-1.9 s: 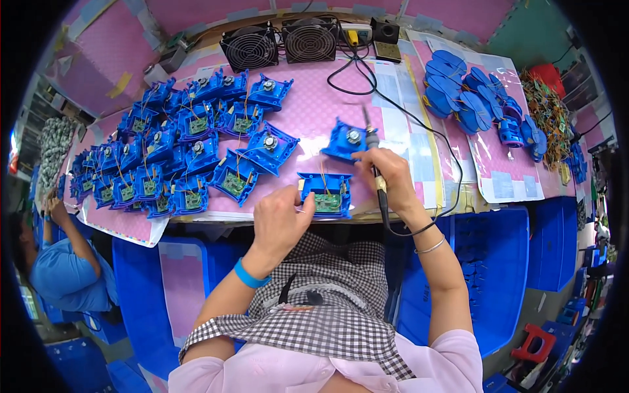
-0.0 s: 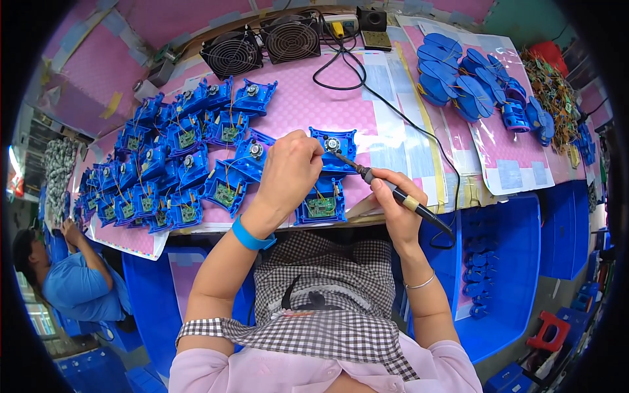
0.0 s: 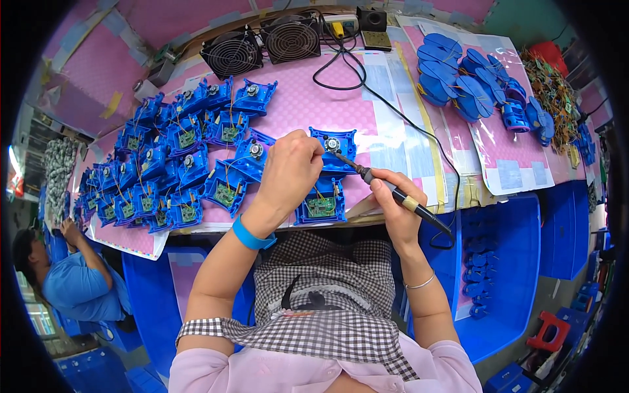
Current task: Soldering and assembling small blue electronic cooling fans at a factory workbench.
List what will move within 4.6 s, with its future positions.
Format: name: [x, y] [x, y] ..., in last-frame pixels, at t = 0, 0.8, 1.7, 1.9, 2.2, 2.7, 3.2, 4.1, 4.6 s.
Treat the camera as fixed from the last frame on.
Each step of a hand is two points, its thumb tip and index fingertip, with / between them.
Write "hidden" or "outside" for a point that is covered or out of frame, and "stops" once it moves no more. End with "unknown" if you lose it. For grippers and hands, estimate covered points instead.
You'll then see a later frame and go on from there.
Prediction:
soldering iron: [395, 193] [411, 182] [423, 175] [423, 173] [426, 176] [427, 173] [416, 180] stops
left hand: [314, 155]/[316, 153] [328, 152]/[332, 149] [285, 159]/[284, 152] [292, 166]/[298, 159] [298, 163]/[302, 155] [283, 167]/[287, 151] [317, 150]/[307, 138] [330, 156]/[323, 150] [328, 159]/[327, 152]
right hand: [372, 183]/[373, 172] [388, 174]/[386, 165] [399, 164]/[395, 156] [399, 162]/[395, 153] [402, 164]/[399, 154] [405, 161]/[401, 151] [391, 168]/[388, 158] stops

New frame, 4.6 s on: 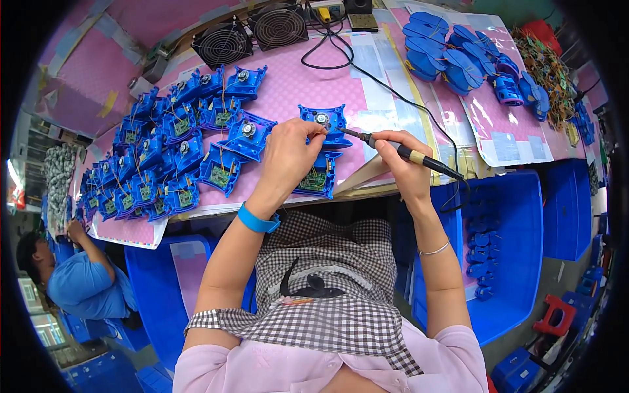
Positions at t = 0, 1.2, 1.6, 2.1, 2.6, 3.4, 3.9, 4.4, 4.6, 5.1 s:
soldering iron: [404, 152] [417, 153] [421, 155] [426, 154] [396, 155] [410, 150] [468, 141] [493, 107] [512, 138] [505, 115]
blue housing half with speaker: [324, 125] [324, 125] [324, 125] [324, 125] [324, 125] [324, 125] [324, 125] [215, 114] [122, 138] hidden
blue housing half with circuit board: [316, 177] [316, 177] [316, 177] [316, 177] [316, 177] [316, 177] [316, 177] [194, 169] [109, 197] hidden
left hand: [319, 136]/[318, 129] [322, 137]/[322, 131] [322, 137]/[322, 131] [296, 131]/[288, 124] [312, 134]/[312, 127] [312, 134]/[313, 127] [315, 137]/[309, 133] [228, 155]/[225, 143] [127, 156]/[129, 152] [111, 207]/[137, 215]
right hand: [379, 143]/[375, 134] [393, 141]/[390, 133] [397, 143]/[394, 133] [403, 142]/[399, 132] [371, 145]/[368, 136] [386, 140]/[383, 131] [465, 123]/[458, 107] [498, 99]/[490, 85] [504, 118]/[498, 102] [491, 93]/[501, 93]

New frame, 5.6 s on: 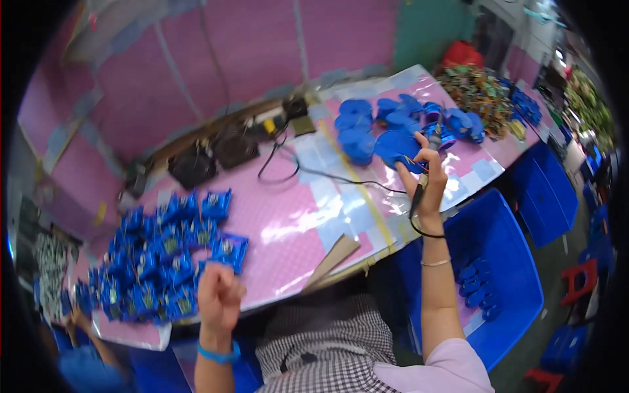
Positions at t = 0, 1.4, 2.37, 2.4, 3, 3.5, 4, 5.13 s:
soldering iron: [426, 175] [339, 235] [344, 232] [348, 234] [377, 232] [352, 236] [351, 236] [358, 227]
blue housing half with circuit board: [399, 149] [299, 211] [300, 255] [296, 258] stops
left hand: [216, 261]/[227, 280] [269, 180]/[269, 183] [280, 257]/[269, 267] [275, 254]/[267, 263] [229, 246]/[237, 247] [268, 233]/[268, 226] [272, 230]/[273, 225] [288, 225]/[289, 223]
right hand: [399, 164]/[416, 157] [319, 241]/[323, 241] [323, 228]/[329, 228] [324, 230]/[333, 230] [373, 228]/[359, 205] [330, 233]/[326, 225] [328, 232]/[325, 224] [336, 227]/[332, 219]

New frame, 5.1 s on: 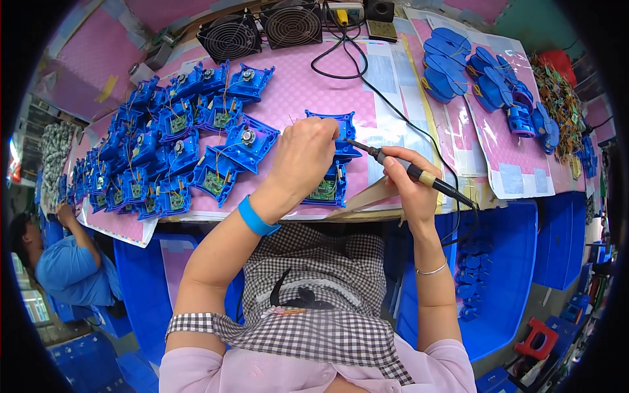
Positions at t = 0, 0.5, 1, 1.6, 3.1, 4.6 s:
left hand: [328, 137]/[331, 135] [299, 131]/[290, 126] [306, 131]/[295, 134] [329, 143]/[330, 135] [330, 145]/[330, 138] [316, 132]/[309, 133]

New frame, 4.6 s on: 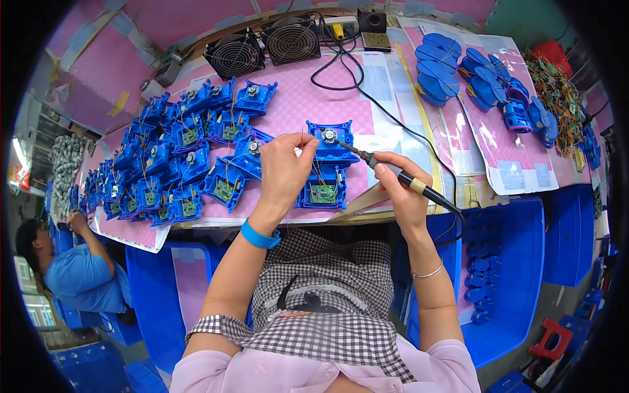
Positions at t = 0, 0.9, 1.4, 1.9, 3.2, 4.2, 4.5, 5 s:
soldering iron: [404, 178] [408, 175] [436, 180] [422, 173] [405, 141] [318, 110] [353, 126] [372, 167]
blue housing half with speaker: [330, 141] [330, 141] [330, 141] [330, 139] [206, 140] stops
blue housing half with circuit board: [323, 189] [323, 189] [323, 189] [319, 181] [180, 178] stops
blue housing half with speaker: hidden hidden hidden hidden hidden [300, 108] [338, 108] [333, 154]
blue housing half with circuit board: [436, 84] [436, 84] [436, 84] [436, 84] [363, 136] [278, 111] [319, 126] [336, 179]
left hand: [316, 142]/[310, 143] [323, 147]/[320, 144] [324, 144]/[318, 139] [353, 166]/[338, 169] [329, 140]/[323, 120] [264, 136]/[282, 147] [280, 133]/[277, 132] [323, 128]/[326, 134]
right hand: [378, 167]/[377, 153] [379, 164]/[379, 151] [419, 160]/[413, 150] [395, 152]/[401, 159] [378, 144]/[400, 130] [290, 113]/[317, 103] [330, 120]/[346, 116] [348, 168]/[366, 162]

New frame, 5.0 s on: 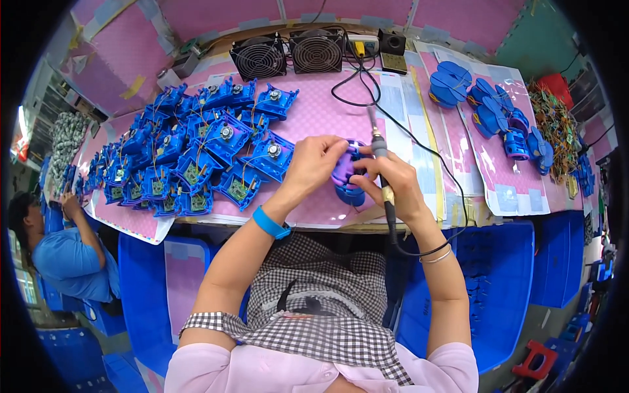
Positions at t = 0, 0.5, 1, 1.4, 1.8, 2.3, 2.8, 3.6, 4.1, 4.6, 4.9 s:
soldering iron: [384, 181] [374, 224] [381, 131] [385, 179] [436, 197] [400, 200] [398, 198] [409, 194] [406, 194] [416, 192] [410, 194]
blue housing half with speaker: [346, 165] [338, 127] [348, 119] [349, 157] [340, 153] stops
blue housing half with circuit board: [351, 189] [359, 193] [353, 189] [343, 202] [318, 195] stops
left hand: [340, 139]/[340, 145] [325, 122]/[318, 122] [343, 191]/[335, 182] [333, 201]/[328, 188] [278, 140]/[293, 138] [310, 154]/[313, 150] [316, 158]/[321, 152] [332, 159]/[334, 152] [330, 155]/[332, 149] [300, 154]/[291, 156] [324, 154]/[320, 153]
right hand: [361, 179]/[379, 176] [351, 218]/[369, 227] [366, 133]/[364, 126] [363, 176]/[369, 176] [425, 179]/[416, 169] [382, 185]/[378, 175] [380, 183]/[377, 173] [389, 180]/[388, 171] [386, 181]/[385, 171] [394, 177]/[392, 169] [388, 180]/[388, 171]

